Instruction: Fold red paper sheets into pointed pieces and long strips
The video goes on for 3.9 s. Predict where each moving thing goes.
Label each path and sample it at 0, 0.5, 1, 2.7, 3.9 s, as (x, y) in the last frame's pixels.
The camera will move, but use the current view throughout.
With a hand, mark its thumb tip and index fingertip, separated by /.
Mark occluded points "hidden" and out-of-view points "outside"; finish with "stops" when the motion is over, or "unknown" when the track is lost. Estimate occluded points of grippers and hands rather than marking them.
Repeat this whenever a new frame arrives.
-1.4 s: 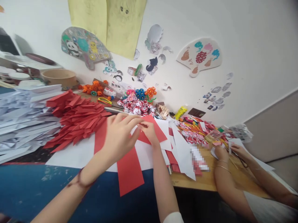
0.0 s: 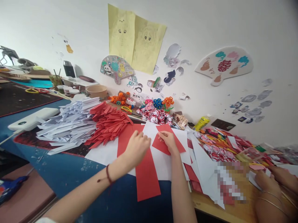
long red rectangular paper sheet: (147, 175) (147, 175) (147, 175) (147, 175) (160, 132)
left hand: (145, 141)/(147, 143) (138, 123)/(137, 126) (117, 108)/(118, 106) unknown
right hand: (159, 132)/(158, 135) (159, 132)/(158, 133) (159, 132)/(158, 134) (143, 145)/(145, 140) (164, 129)/(161, 127)

